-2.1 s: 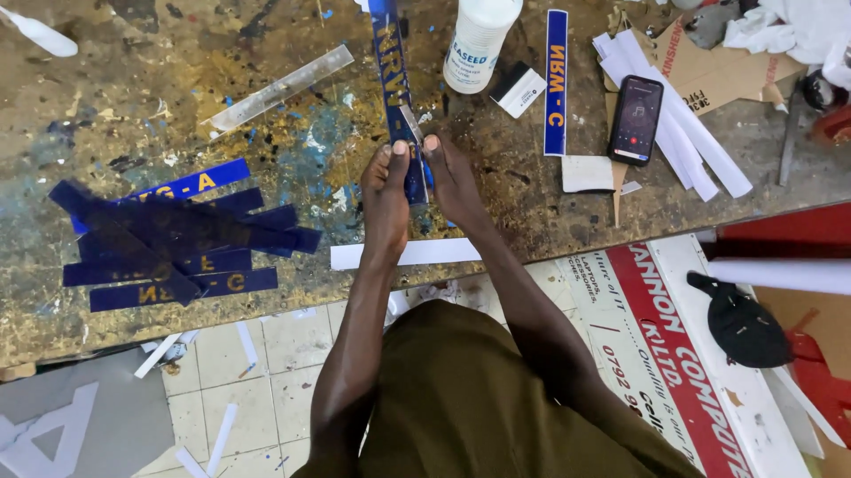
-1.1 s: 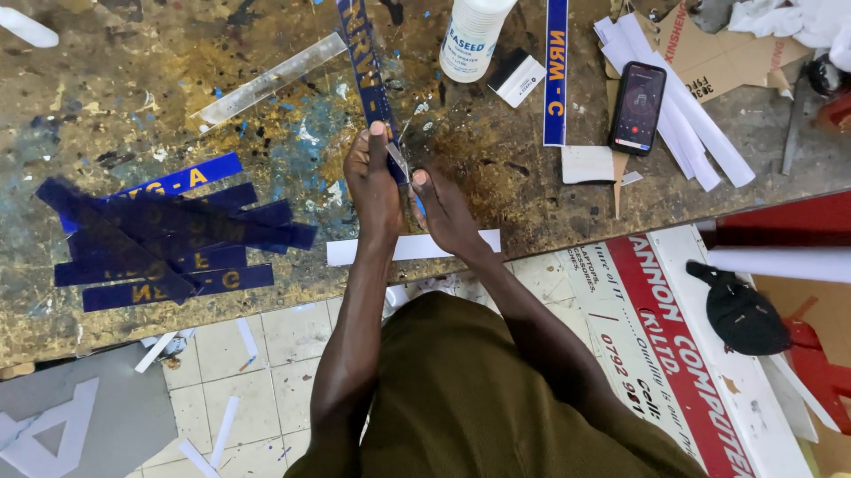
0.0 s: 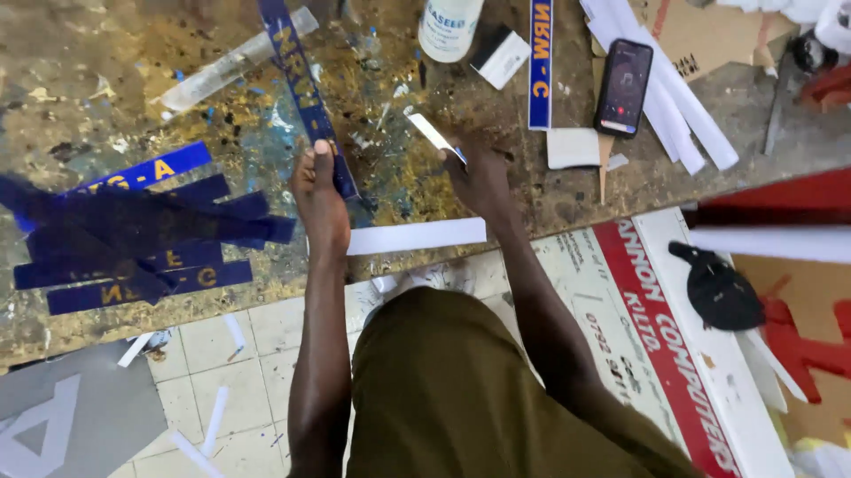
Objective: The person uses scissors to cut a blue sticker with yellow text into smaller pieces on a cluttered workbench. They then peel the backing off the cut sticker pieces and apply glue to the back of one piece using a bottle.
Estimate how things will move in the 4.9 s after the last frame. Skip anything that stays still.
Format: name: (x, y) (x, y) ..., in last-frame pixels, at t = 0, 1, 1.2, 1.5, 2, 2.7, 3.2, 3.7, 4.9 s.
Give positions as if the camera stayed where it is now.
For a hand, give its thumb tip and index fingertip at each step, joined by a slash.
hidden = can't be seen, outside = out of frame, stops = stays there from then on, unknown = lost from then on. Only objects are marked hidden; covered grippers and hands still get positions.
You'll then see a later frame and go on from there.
blue strip with yellow NRW - E lettering: (302, 86) (305, 169) (304, 183) (311, 200) (351, 206) (370, 195) (392, 201) (355, 231) (347, 203)
blue-handled craft knife: (451, 150) (441, 218) (431, 237) (452, 256) (478, 260) (481, 234) (500, 248) (476, 266) (465, 242)
left hand: (320, 135)/(332, 148) (382, 189)/(390, 175) (384, 203)/(380, 190) (396, 220)/(393, 197) (429, 232)/(428, 229) (248, 199)/(289, 180) (270, 182)/(307, 172) (433, 239)/(440, 239) (435, 242)/(437, 241)
right hand: (440, 151)/(446, 135) (427, 204)/(425, 205) (429, 221)/(418, 220) (442, 228)/(432, 229) (465, 228)/(465, 224) (473, 200)/(470, 200) (497, 213)/(499, 213) (460, 230)/(459, 228) (488, 216)/(461, 228)

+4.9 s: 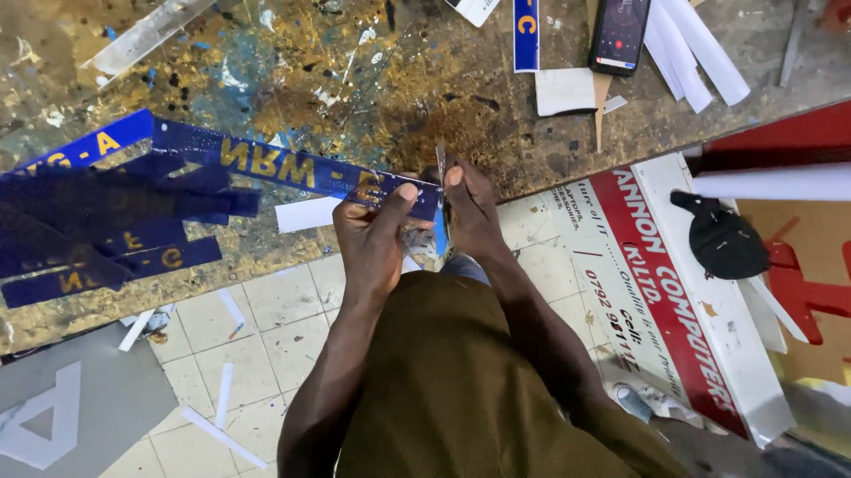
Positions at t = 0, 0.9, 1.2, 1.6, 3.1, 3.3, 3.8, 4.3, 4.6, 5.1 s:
blue strip with yellow NRW - E lettering: (303, 170) (319, 161) (304, 157) (325, 157) (311, 99) (314, 103) (313, 103) (292, 112) (257, 112) (189, 117)
blue-handled craft knife: (441, 202) (445, 203) (451, 202) (464, 194) (423, 100) (423, 103) (421, 106) (418, 116) (426, 134) (426, 136)
left hand: (407, 205)/(409, 204) (415, 200)/(415, 205) (410, 186)/(404, 214) (420, 181)/(415, 192) (401, 82)/(404, 113) (403, 87)/(404, 118) (403, 90)/(403, 120) (394, 99)/(389, 103) (398, 89)/(394, 105) (382, 104)/(383, 123)
right hand: (463, 170)/(436, 187) (467, 174)/(448, 192) (461, 175)/(439, 171) (440, 170)/(435, 168) (423, 58)/(416, 82) (423, 66)/(416, 84) (424, 72)/(414, 89) (421, 71)/(405, 92) (439, 83)/(417, 93) (449, 83)/(425, 117)

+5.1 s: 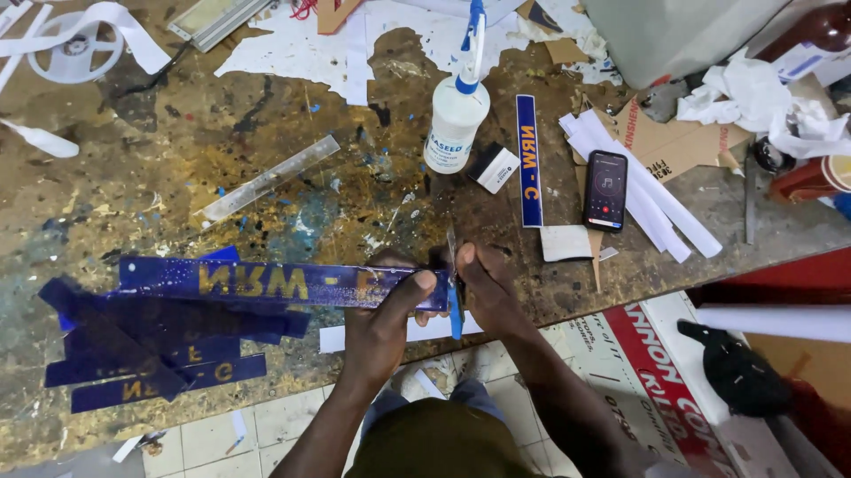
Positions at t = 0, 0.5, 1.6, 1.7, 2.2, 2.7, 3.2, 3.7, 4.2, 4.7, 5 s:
blue strip with yellow NRW - E lettering: (290, 283) (291, 281) (339, 279) (340, 280) (345, 279) (353, 273) (355, 272) (353, 277) (360, 281) (352, 279) (352, 279)
blue-handled craft knife: (453, 284) (464, 303) (503, 315) (502, 318) (502, 314) (504, 309) (508, 304) (508, 299) (507, 301) (495, 302) (493, 304)
left hand: (428, 276)/(426, 287) (440, 301)/(436, 312) (486, 312)/(480, 326) (485, 311)/(481, 325) (488, 313)/(483, 328) (491, 303)/(488, 321) (492, 294)/(489, 314) (491, 300)/(486, 300) (491, 295)/(478, 281) (477, 292)/(461, 284) (477, 290)/(460, 283)
right hand: (473, 246)/(453, 269) (480, 265)/(462, 296) (528, 288)/(505, 315) (530, 289)/(506, 316) (528, 289)/(504, 311) (531, 283)/(509, 309) (535, 277)/(510, 304) (532, 269)/(510, 291) (526, 266)/(504, 297) (512, 269)/(496, 300) (506, 268)/(492, 301)

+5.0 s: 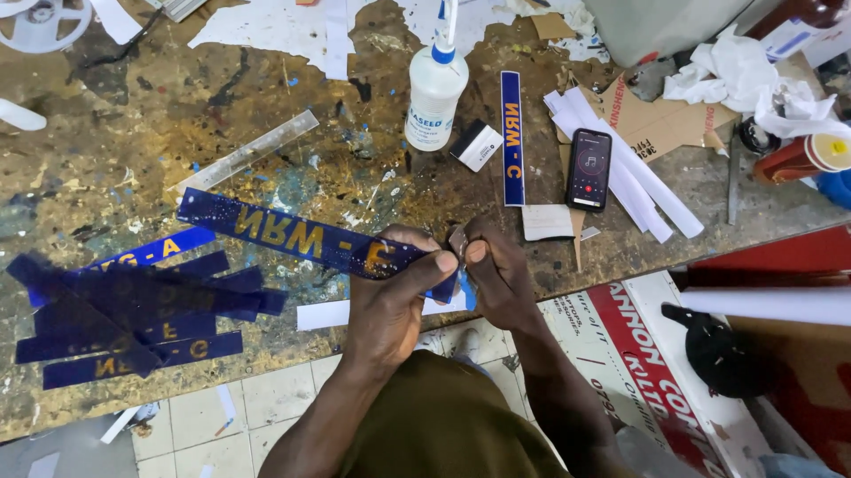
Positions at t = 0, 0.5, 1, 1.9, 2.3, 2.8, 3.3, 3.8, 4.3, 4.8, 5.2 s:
blue strip with yellow NRW - E lettering: (319, 243) (321, 240) (325, 241) (343, 219) (345, 215) (343, 212) (344, 210) (357, 192) (485, 146) (643, 185) (728, 202)
blue-handled craft knife: (464, 271) (463, 269) (465, 275) (470, 253) (469, 257) (464, 260) (457, 273) (561, 259) (744, 298) (739, 346) (736, 359)
left hand: (447, 256)/(431, 249) (450, 257)/(433, 249) (452, 263)/(432, 252) (459, 228)/(440, 224) (456, 221)/(441, 217) (447, 214)/(436, 209) (445, 206)/(432, 206) (471, 202)/(453, 202) (584, 258)/(569, 247) (681, 326)/(674, 308) (776, 311)/(755, 301)
right hand: (477, 234)/(464, 268) (483, 234)/(463, 257) (481, 243)/(463, 261) (491, 221)/(490, 233) (488, 222)/(485, 233) (484, 229)/(482, 241) (475, 245)/(480, 252) (574, 223)/(559, 244) (741, 299)/(733, 298) (725, 341)/(740, 335) (751, 324)/(729, 314)

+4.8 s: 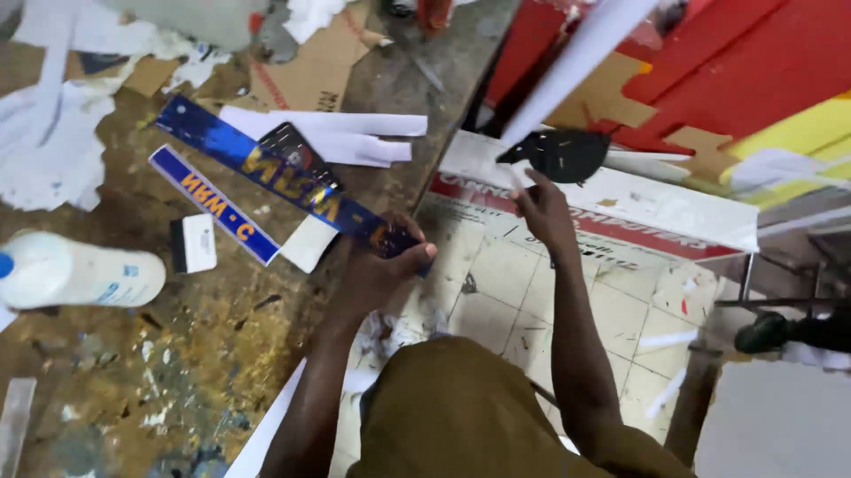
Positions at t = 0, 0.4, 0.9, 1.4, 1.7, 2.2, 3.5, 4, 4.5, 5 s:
blue strip with yellow NRW - E lettering: (298, 183) (361, 140) (342, 160) (297, 220) (239, 264) (222, 306) (423, 216) (514, 385) (602, 410) (669, 425)
blue-handled craft knife: (528, 183) (511, 218) (491, 220) (468, 255) (424, 276) (368, 304) (493, 152) (508, 253) (556, 273) (601, 294)
left hand: (438, 251)/(425, 240) (478, 180)/(463, 184) (466, 168)/(455, 176) (419, 202)/(416, 214) (365, 241)/(371, 254) (331, 273)/(339, 306) (461, 127)/(486, 143) (484, 275)/(514, 262) (531, 325)/(542, 291) (591, 358)/(591, 329)
right hand: (515, 192)/(525, 173) (492, 187)/(482, 186) (479, 190)/(467, 189) (441, 234)/(435, 229) (410, 261)/(419, 232) (350, 285)/(353, 274) (473, 122)/(466, 149) (474, 236)/(488, 261) (511, 279)/(536, 295) (582, 303)/(593, 307)

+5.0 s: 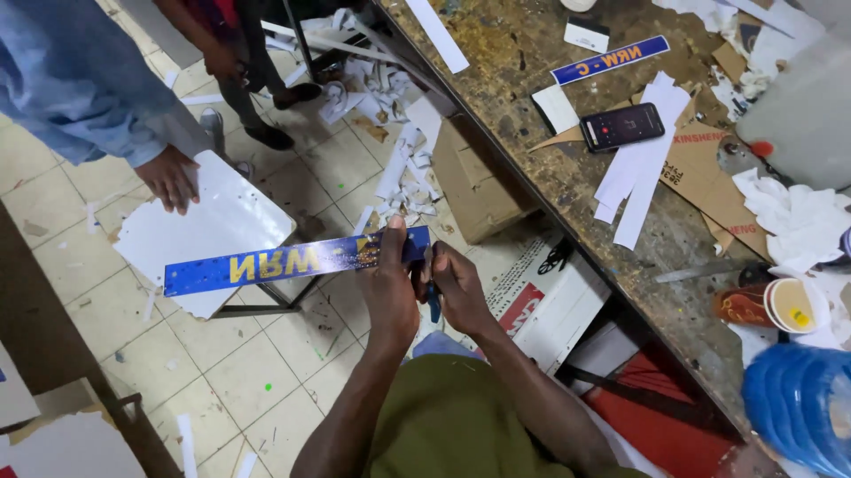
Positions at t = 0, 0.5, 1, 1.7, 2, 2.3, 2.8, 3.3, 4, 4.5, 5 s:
blue strip with yellow NRW - E lettering: (300, 260) (213, 344) (245, 331) (226, 330) (215, 357) (214, 368) (228, 358) (301, 287) (414, 240) (481, 257) (500, 264)
blue-handled craft knife: (432, 285) (447, 327) (454, 285) (415, 308) (379, 318) (354, 322) (371, 323) (421, 297) (513, 276) (566, 322) (581, 333)
left hand: (396, 221)/(413, 247) (327, 281)/(326, 272) (345, 259)/(351, 259) (326, 277)/(348, 292) (304, 291)/(322, 289) (300, 308)/(327, 322) (311, 307)/(337, 327) (330, 273)/(353, 302) (294, 259)/(325, 265) (429, 226)/(437, 230) (456, 229)/(454, 227)
right hand: (439, 252)/(420, 278) (471, 355)/(430, 313) (409, 271)/(415, 279) (382, 300)/(372, 296) (346, 304)/(339, 306) (319, 314)/(332, 330) (334, 306)/(344, 320) (406, 260)/(415, 280) (505, 241)/(507, 259) (565, 287)/(556, 305) (583, 300)/(570, 320)

